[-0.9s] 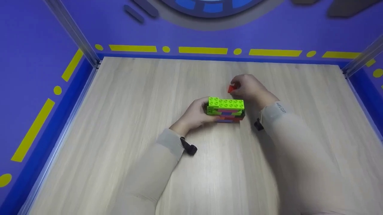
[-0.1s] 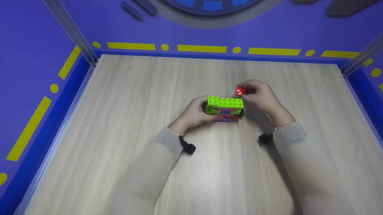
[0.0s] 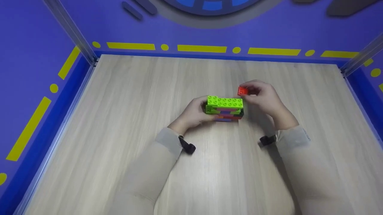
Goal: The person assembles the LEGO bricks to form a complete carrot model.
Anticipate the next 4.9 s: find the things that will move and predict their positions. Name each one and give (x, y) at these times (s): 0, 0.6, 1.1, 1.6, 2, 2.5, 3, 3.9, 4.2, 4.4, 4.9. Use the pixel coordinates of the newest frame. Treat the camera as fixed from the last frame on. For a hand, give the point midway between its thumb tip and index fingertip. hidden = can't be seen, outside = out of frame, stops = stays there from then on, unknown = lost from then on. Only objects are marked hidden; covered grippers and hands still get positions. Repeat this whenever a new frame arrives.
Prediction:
small red LEGO brick: (242, 91) (247, 98) (245, 101) (243, 102) (243, 102) (243, 102) (243, 101) (243, 101) (243, 101) (242, 101) (242, 91)
left hand: (221, 111) (222, 111) (222, 111) (222, 111) (221, 111) (222, 111) (220, 111) (208, 113) (208, 113) (209, 113) (210, 107)
right hand: (243, 94) (247, 101) (244, 104) (243, 105) (243, 105) (242, 104) (249, 104) (242, 113) (242, 113) (241, 112) (244, 108)

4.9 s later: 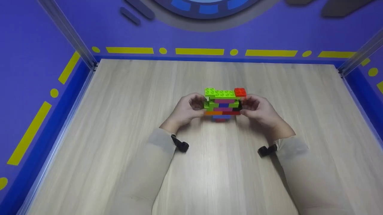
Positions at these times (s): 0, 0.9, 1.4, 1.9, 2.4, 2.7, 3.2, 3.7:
small red LEGO brick: (240, 93) (239, 76) (238, 76) (235, 79) (234, 82) (233, 83) (232, 84) (231, 87)
multicolored LEGO carrot model: (223, 105) (223, 93) (224, 92) (223, 94) (221, 96) (221, 96) stops
left hand: (208, 109) (208, 97) (209, 98) (209, 100) (209, 101) (208, 102) stops
right hand: (242, 109) (242, 99) (242, 98) (241, 100) (239, 102) stops

